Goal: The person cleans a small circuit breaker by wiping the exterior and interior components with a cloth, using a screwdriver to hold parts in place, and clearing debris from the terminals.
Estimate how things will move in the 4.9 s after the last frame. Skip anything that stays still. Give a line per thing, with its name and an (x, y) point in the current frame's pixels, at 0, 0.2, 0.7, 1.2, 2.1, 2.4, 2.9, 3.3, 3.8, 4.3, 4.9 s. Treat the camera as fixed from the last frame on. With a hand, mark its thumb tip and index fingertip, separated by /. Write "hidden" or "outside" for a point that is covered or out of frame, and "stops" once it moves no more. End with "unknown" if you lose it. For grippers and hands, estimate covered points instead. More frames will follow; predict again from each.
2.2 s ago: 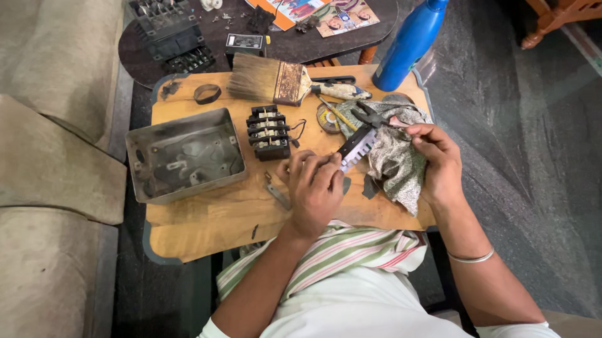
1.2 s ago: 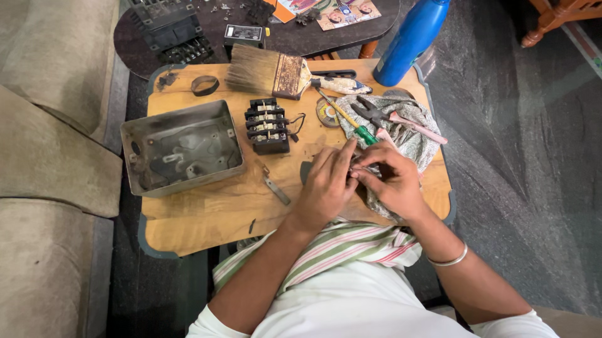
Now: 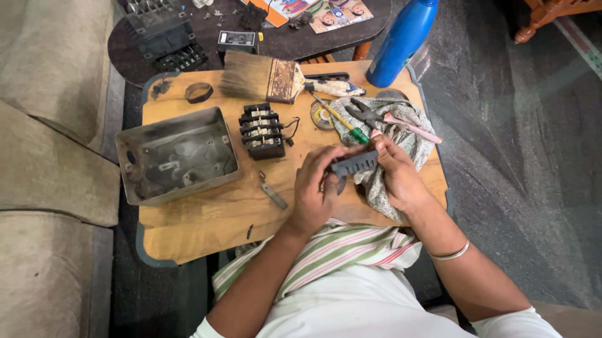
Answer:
black rectangular plastic breaker part: (355, 163) (347, 158) (353, 167) (342, 167) (344, 175) (336, 167) (348, 171) (344, 146) (232, 141) (218, 143) (225, 149)
gray patterned cloth: (395, 146) (395, 146) (395, 146) (385, 162) (385, 155) (399, 145) stops
left hand: (336, 172)/(337, 148) (339, 175)/(336, 146) (352, 181)/(353, 147) (344, 180)/(339, 151) (346, 181)/(343, 159) (347, 180)/(339, 152) (352, 191)/(330, 143) (331, 167)/(319, 135) (236, 168)/(202, 144) (222, 169)/(187, 148) (230, 176)/(194, 148)
right hand: (381, 141)/(367, 144) (373, 149)/(378, 156) (363, 170)/(372, 162) (420, 154)/(407, 152) (391, 128)/(387, 137) (397, 149)/(405, 126) (366, 179)/(362, 151) (375, 151)/(374, 125) (325, 191)/(321, 183) (311, 188)/(305, 179) (330, 161)/(332, 136)

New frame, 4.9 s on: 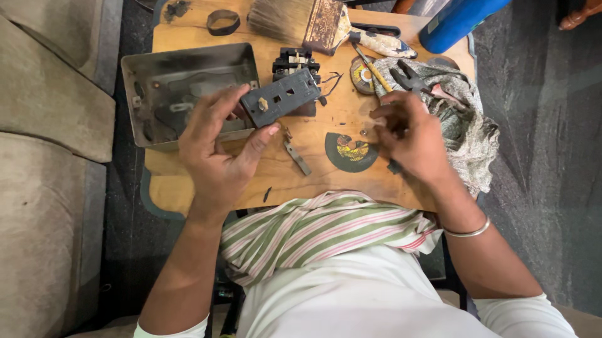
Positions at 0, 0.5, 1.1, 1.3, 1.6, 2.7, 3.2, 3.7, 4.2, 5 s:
black rectangular plastic breaker part: (280, 97) (282, 102) (373, 144) (386, 133) (387, 138) (392, 136) (388, 136) (383, 139) (379, 142) (379, 142)
black terminal block with metal contacts and wires: (296, 77) (296, 77) (296, 77) (296, 77) (296, 77) (296, 77) (345, 85) (361, 97) (357, 111) (360, 122)
left hand: (279, 130)/(245, 88) (279, 131)/(250, 93) (367, 164)/(361, 135) (376, 156)/(363, 129) (374, 160)/(360, 133) (330, 128)/(338, 46) (335, 117)/(353, 42) (322, 138)/(389, 68) (328, 147)/(394, 88) (336, 143)/(394, 93)
right hand: (376, 130)/(387, 102) (371, 139)/(376, 118) (408, 130)/(424, 117) (412, 130)/(430, 117) (410, 133)/(429, 121) (396, 159)/(423, 149) (398, 151)/(419, 146) (407, 147)/(427, 141) (415, 109)/(445, 108) (386, 110)/(418, 110)

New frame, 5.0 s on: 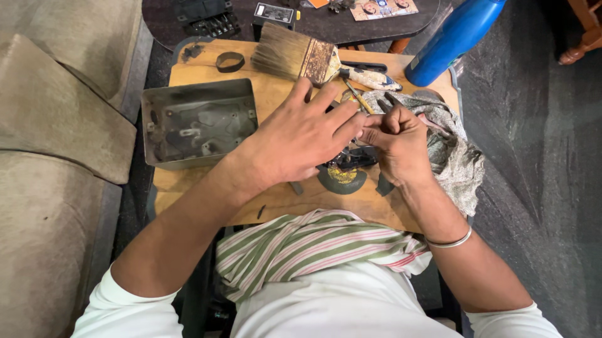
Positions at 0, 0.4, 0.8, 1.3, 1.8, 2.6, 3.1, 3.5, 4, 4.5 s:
black terminal block with metal contacts and wires: (331, 139) (333, 140) (332, 140) (329, 140) (327, 142) (328, 150) (330, 149) (331, 149) (315, 130) (298, 119)
left hand: (315, 159)/(360, 115) (316, 161)/(358, 113) (320, 160)/(359, 115) (311, 163)/(350, 116) (311, 166)/(350, 118) (308, 165)/(349, 121) (312, 165)/(352, 123) (312, 160)/(353, 120) (292, 152)/(332, 103) (273, 126)/(316, 87)
right hand: (364, 131)/(392, 129) (368, 132)/(394, 132) (366, 130)/(392, 128) (360, 132)/(384, 126) (358, 131)/(379, 127) (352, 139)/(369, 127) (355, 141)/(369, 125) (351, 140)/(359, 123) (377, 138)/(385, 129) (372, 156)/(377, 151)

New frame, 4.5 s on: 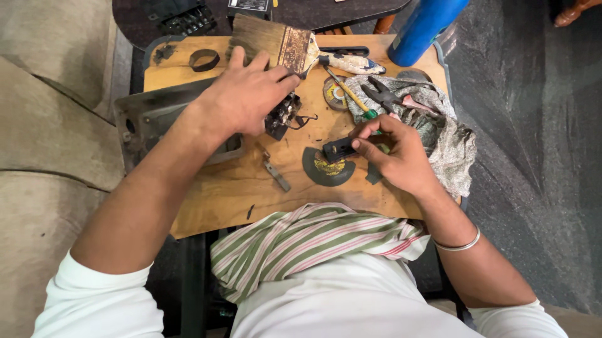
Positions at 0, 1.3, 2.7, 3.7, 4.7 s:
black terminal block with metal contacts and wires: (278, 113) (274, 100) stops
small copper contact piece: (266, 155) hidden (338, 159) (360, 136) (378, 142)
left hand: (254, 123)/(294, 79) (264, 149)/(265, 146) (333, 175)/(335, 143) (290, 157)/(296, 150) (295, 154)/(292, 144)
right hand: (356, 146)/(361, 140) (370, 138)/(373, 134) (345, 166)/(361, 139) (362, 148)/(379, 124) (384, 140)/(401, 117)

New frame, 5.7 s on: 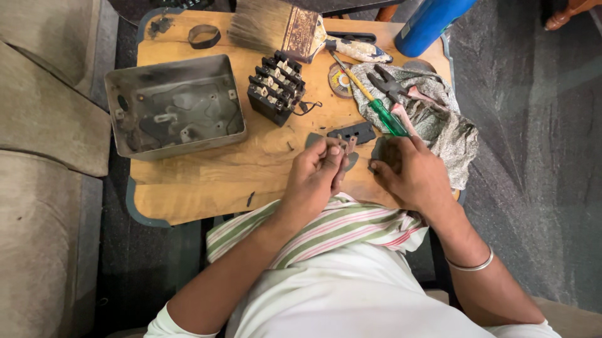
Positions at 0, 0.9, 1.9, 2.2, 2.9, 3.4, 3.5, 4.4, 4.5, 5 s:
gray patterned cloth: (432, 122) (432, 122) (432, 122) (432, 122) (491, 123) (483, 117) (476, 119) (465, 123) (464, 122) (456, 132)
flat metal strip: (347, 153) (338, 151) (340, 143) (379, 147) (416, 151) (418, 158) (417, 153) (419, 151) (419, 151) (412, 144)
dark gray sandpaper scrap: (381, 153) (385, 165) hidden hidden hidden hidden hidden hidden hidden hidden
left hand: (339, 148)/(350, 151) (339, 152)/(341, 155) (334, 142)/(341, 149) (379, 149)/(379, 156) (418, 152)/(418, 154) (417, 156)/(413, 160) (417, 147)/(417, 158) (430, 161)/(420, 142) (430, 152)/(424, 144) (405, 153)/(424, 119)
right hand: (374, 168)/(391, 143) (384, 176)/(397, 159) (464, 131)/(460, 147) (470, 179)/(473, 158) (455, 152)/(446, 151) (424, 154)/(420, 154) (420, 154)/(416, 156) (424, 153)/(422, 155) (416, 159)/(419, 159) (432, 146)/(432, 153)

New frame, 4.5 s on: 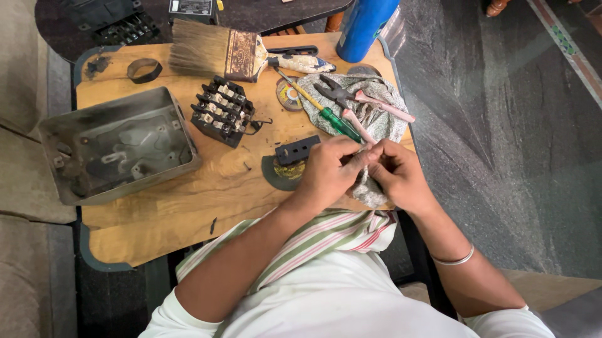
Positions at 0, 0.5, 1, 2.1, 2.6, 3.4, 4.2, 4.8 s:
flat metal strip: (365, 155) (358, 149) hidden hidden (334, 164) (322, 169) (318, 173) (326, 165)
left hand: (374, 155)/(369, 148) (354, 158)/(365, 123) (372, 183)/(371, 182) (361, 169)/(360, 165) (333, 165)/(333, 170) (313, 163)/(323, 177) (313, 159)/(317, 176) (317, 157)/(321, 173)
right hand: (368, 162)/(370, 162) (379, 147)/(381, 154) (389, 141)/(391, 146) (383, 149)/(381, 145) (448, 130)/(431, 156) (343, 148)/(342, 144) (344, 148)/(350, 144) (343, 152)/(352, 152)

